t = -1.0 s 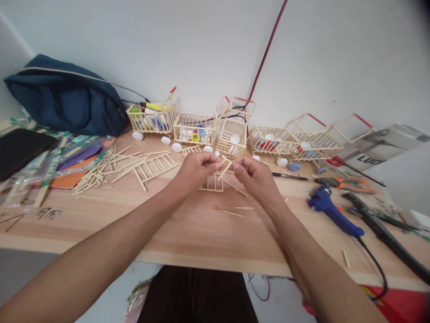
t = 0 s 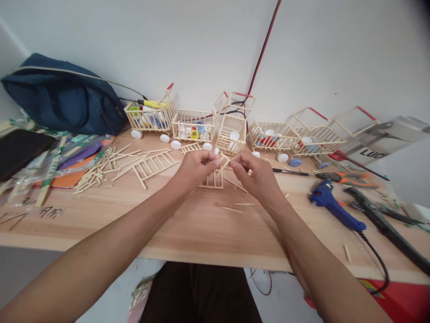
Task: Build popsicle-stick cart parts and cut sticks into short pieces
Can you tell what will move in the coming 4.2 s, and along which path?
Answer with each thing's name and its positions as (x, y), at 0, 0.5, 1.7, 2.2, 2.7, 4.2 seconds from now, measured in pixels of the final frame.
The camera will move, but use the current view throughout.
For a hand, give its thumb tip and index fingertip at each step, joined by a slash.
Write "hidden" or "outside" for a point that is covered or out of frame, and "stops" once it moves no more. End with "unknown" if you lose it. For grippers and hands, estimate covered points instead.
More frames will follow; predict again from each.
short wooden stick: (227, 157) (231, 154) (227, 156) (228, 160) (245, 152) (234, 154)
short wooden stick: (224, 166) (223, 159) (215, 161) (215, 161) (224, 167) (222, 155)
left hand: (226, 162)/(220, 168) (222, 159)/(222, 157) (231, 163)/(225, 168) (225, 163)/(225, 171) (231, 162)/(219, 176) (228, 157)/(227, 161)
right hand: (233, 164)/(235, 171) (235, 160)/(236, 167) (231, 163)/(234, 171) (233, 161)/(231, 171) (248, 152)/(252, 166) (239, 156)/(242, 170)

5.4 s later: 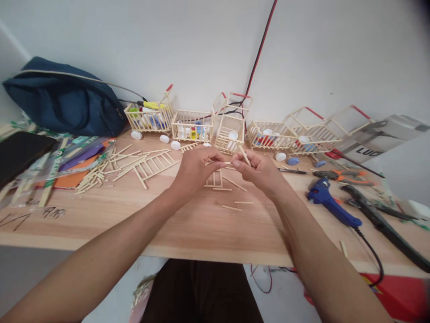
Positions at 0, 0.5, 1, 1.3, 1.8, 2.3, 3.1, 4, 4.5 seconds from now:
short wooden stick: (245, 155) (231, 156) (230, 156) (229, 156) (228, 156) (228, 155) (230, 156) (230, 155) (227, 156)
left hand: (227, 164)/(226, 166) (227, 158)/(224, 159) (229, 160)/(223, 159) (229, 160)/(222, 159) (227, 159)/(223, 158) (226, 158)/(224, 153) stops
right hand: (232, 163)/(235, 167) (236, 156)/(236, 168) (232, 160)/(235, 168) (232, 160)/(235, 169) (231, 160)/(234, 168) (231, 160)/(234, 167) (236, 155)/(230, 167) (236, 154)/(233, 167) (231, 161)/(228, 171)

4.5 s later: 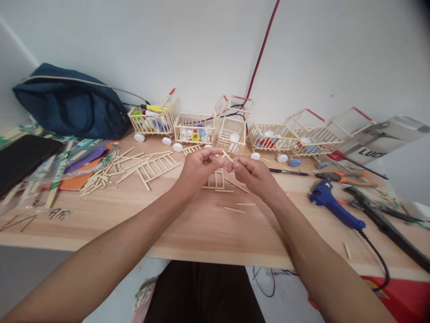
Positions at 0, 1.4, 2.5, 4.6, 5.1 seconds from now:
short wooden stick: (228, 158) (249, 148) (236, 154) (330, 126) (313, 126)
left hand: (227, 161)/(226, 154) (232, 165)/(227, 166) (232, 167)/(227, 168) (6, 133)/(9, 131) outside
right hand: (233, 163)/(230, 173) (252, 149)/(246, 161) (238, 157)/(235, 170) (308, 138)/(313, 141) unknown

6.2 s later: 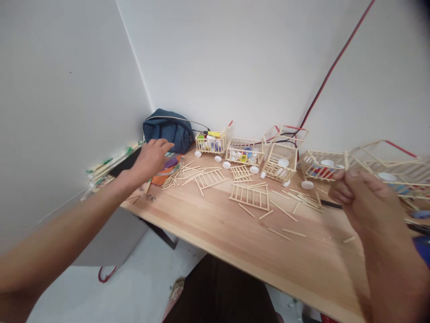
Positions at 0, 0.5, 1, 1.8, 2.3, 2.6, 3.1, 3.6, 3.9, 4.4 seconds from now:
short wooden stick: (346, 161) (343, 163) (317, 191) hidden hidden hidden hidden hidden hidden hidden
small bunch of wooden sticks: hidden hidden hidden (276, 192) (278, 199) (281, 208) (326, 210) (319, 222) (320, 222) (302, 209)
left hand: (168, 157)/(173, 150) (184, 166)/(186, 167) unknown
right hand: (342, 171)/(336, 180) (341, 170)/(334, 180) (317, 191)/(317, 200) (302, 213)/(305, 199) (281, 211)/(285, 201) (287, 201)/(283, 203) (319, 198)/(328, 209) (306, 210)/(319, 213) (306, 211)/(319, 214) (294, 196)/(303, 204)

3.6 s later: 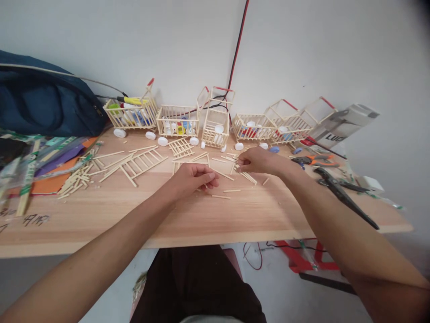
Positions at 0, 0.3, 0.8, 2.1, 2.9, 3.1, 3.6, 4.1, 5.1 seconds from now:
small bunch of wooden sticks: (248, 177) (248, 177) (234, 172) (211, 168) (209, 169) (209, 169) (209, 171) (210, 171) (214, 169)
left hand: (221, 176)/(218, 180) (221, 176)/(219, 179) (227, 182)/(227, 178) (213, 175)/(210, 187) (209, 171)/(202, 185) (212, 172)/(204, 187) stops
right hand: (239, 170)/(247, 170) (239, 171)/(248, 171) (226, 162)/(235, 166) (213, 164)/(216, 166) (214, 160)/(214, 170) (217, 163)/(218, 170) (215, 161)/(216, 168) (216, 165)/(217, 170) (221, 158)/(224, 166)

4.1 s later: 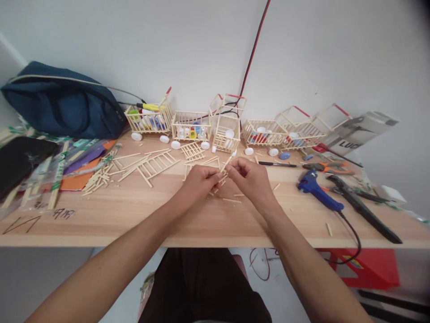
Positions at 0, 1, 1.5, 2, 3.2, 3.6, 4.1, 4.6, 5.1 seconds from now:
right hand: (229, 168)/(229, 174) (234, 161)/(236, 170) (236, 157)/(237, 166) (205, 150)/(206, 166) (230, 171)/(231, 175) (227, 170)/(225, 173) (227, 171)/(224, 172) (226, 171)/(223, 171) (228, 171)/(229, 175)

